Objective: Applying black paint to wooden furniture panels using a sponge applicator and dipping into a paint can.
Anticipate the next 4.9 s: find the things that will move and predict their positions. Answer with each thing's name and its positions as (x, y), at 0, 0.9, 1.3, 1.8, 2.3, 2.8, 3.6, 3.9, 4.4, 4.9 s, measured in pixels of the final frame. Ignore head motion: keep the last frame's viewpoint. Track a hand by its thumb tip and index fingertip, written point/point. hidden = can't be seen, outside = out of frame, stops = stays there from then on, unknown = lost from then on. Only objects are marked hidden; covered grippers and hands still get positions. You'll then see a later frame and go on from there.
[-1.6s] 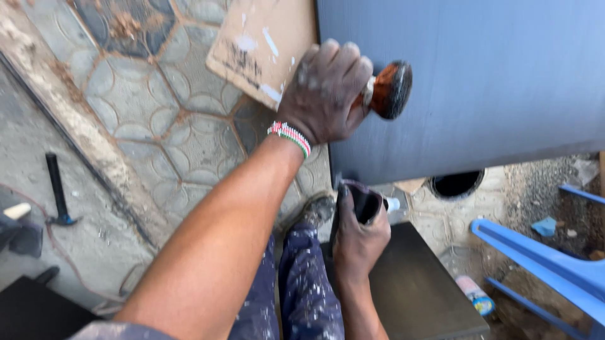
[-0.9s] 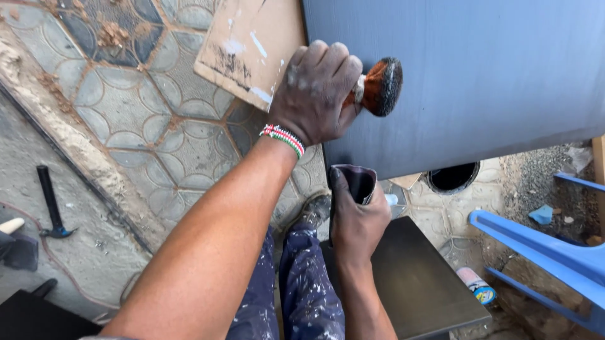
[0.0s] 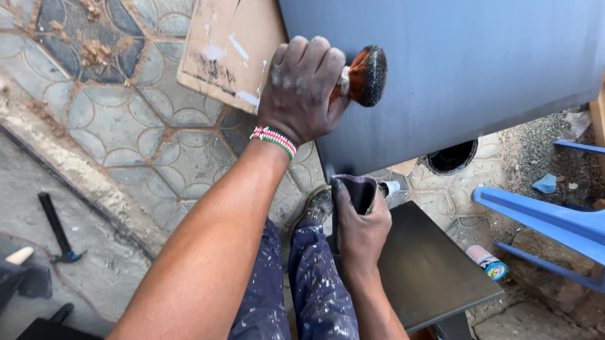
black square wooden panel: (440, 61) (464, 79) (463, 74) (482, 9) (460, 42) (503, 15) (540, 90) stops
orange cloth sponge applicator with black tip: (357, 77) (362, 75) (361, 74) (361, 82) (360, 75) (361, 66) (278, 237) (270, 232) (299, 96) (319, 258)
folded dark sandpaper: (354, 198) (346, 222) (356, 182) (352, 187) (355, 190) (335, 236) (390, 214) (353, 167) (346, 263) (372, 271)
left hand: (349, 86)/(335, 68) (354, 89)/(339, 67) (351, 88)/(338, 64) (350, 89)/(335, 70) (350, 88)/(337, 66) (353, 81)/(337, 67) (293, 249)/(297, 239) (288, 241)/(292, 232) (312, 110)/(329, 103) (330, 271)/(336, 261)
right hand: (340, 186)/(344, 188) (329, 212)/(332, 211) (341, 169)/(343, 172) (333, 174)/(339, 184) (338, 176)/(342, 187) (324, 236)/(326, 234) (380, 206)/(389, 202) (342, 169)/(356, 182) (344, 252)/(349, 260) (376, 270)/(369, 266)

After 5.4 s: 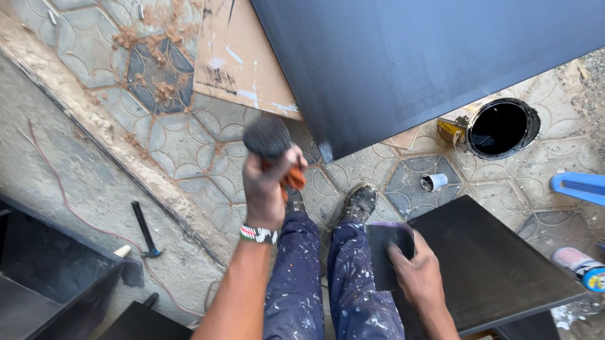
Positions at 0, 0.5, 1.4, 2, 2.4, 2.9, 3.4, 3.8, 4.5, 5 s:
black square wooden panel: (406, 47) (399, 58) (408, 36) (409, 43) (398, 50) (400, 56) (395, 63) (407, 53) (401, 47) (403, 53)
orange cloth sponge applicator with black tip: (274, 153) (281, 67) (287, 63) (286, 62) (282, 59) (284, 54) (281, 56) (283, 61) (278, 59) (277, 55)
folded dark sandpaper: (389, 251) (357, 170) (342, 199) (343, 149) (344, 177) (330, 215) (344, 192) (332, 124) (350, 180) (338, 153)
left hand: (296, 153)/(296, 151) (296, 68)/(287, 81) (299, 68)/(290, 85) (298, 65)/(289, 82) (297, 62)/(289, 80) (297, 62)/(287, 79) (295, 60)/(286, 76) (296, 62)/(288, 77) (291, 57)/(284, 79) (287, 54)/(283, 74)
right hand: (391, 245)/(389, 234) (332, 154)/(338, 166) (316, 184)/(326, 190) (324, 144)/(336, 157) (323, 164)/(335, 176) (325, 216)/(327, 218) (324, 188)/(333, 181) (316, 121)/(340, 136) (323, 169)/(349, 178) (324, 139)/(345, 152)

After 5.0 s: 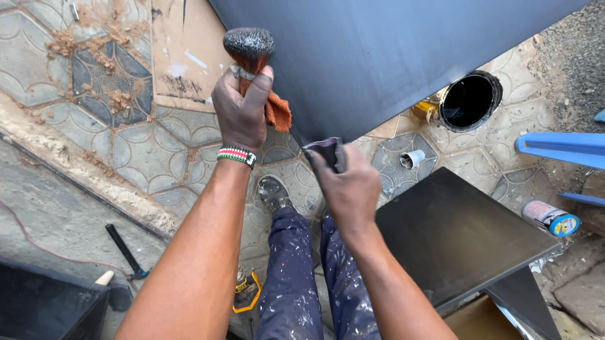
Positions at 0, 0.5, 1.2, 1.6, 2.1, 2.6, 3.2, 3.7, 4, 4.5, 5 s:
black square wooden panel: (378, 47) (374, 52) (377, 68) (374, 52) outside stops
orange cloth sponge applicator with black tip: (251, 66) (251, 67) (257, 70) (252, 62) (345, 228) (400, 237) (474, 180) (465, 109) (487, 33) outside outside
folded dark sandpaper: (326, 157) (374, 157) (331, 165) (345, 218) (399, 195) (395, 155) stops
left hand: (262, 65)/(260, 86) (269, 70)/(261, 89) (272, 70)/(264, 87) (266, 68)/(262, 84) (358, 233)/(356, 238) (408, 256)/(405, 254) (403, 140)/(401, 131) outside outside outside outside/(602, 45)
right hand: (313, 147)/(334, 157) (351, 145)/(358, 146) (315, 156)/(331, 172) (331, 213)/(338, 212) (410, 217)/(421, 216) (394, 242)/(380, 231) (459, 167)/(436, 161) (459, 94)/(433, 84) (503, 8)/(466, 7) outside outside

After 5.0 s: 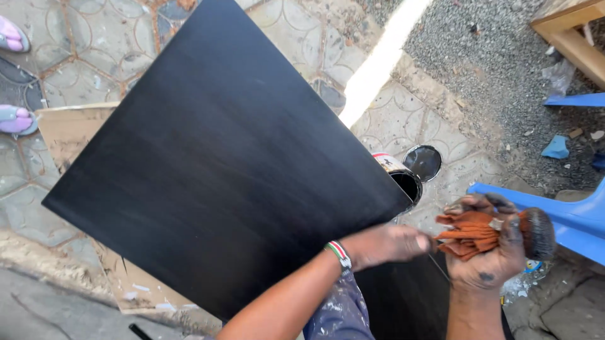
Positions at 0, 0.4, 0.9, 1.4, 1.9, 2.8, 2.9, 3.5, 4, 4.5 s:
black square wooden panel: (227, 170) (227, 170) (227, 170) (227, 170) (212, 162) (223, 162) (220, 160) (216, 152) (224, 171) (235, 181)
orange cloth sponge applicator with black tip: (496, 233) (498, 227) (507, 227) (488, 235) (480, 240) (461, 254) (454, 254) (468, 256) (467, 253) (453, 228)
left hand: (415, 239)/(418, 238) outside (414, 252)/(433, 208) (296, 59)/(270, 56) (381, 192)/(370, 178) (379, 179)/(362, 160) (398, 193)/(374, 173) (387, 202)/(383, 188) (405, 208)/(405, 205) (222, 42)/(179, 7)
right hand: (505, 226)/(492, 204) (511, 218)/(490, 197) (520, 213)/(506, 201) (497, 220)/(480, 206) (486, 229)/(473, 216) (461, 241)/(450, 228) (455, 240)/(444, 228) (469, 240)/(459, 232) (465, 239)/(460, 233) (447, 211)/(436, 202)

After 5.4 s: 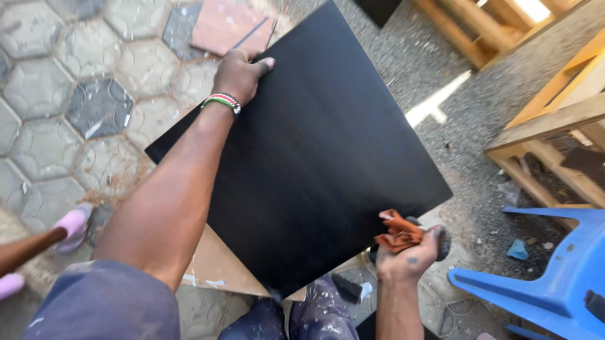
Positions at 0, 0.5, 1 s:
black square wooden panel: (302, 156) (218, 193) (267, 227)
orange cloth sponge applicator with black tip: (412, 236) (516, 202) (398, 195)
left hand: (272, 61)/(272, 59) (66, 151)/(103, 174) (221, 311)/(206, 275)
right hand: (441, 228)/(391, 220) (534, 192)/(504, 174) (390, 174)/(381, 181)

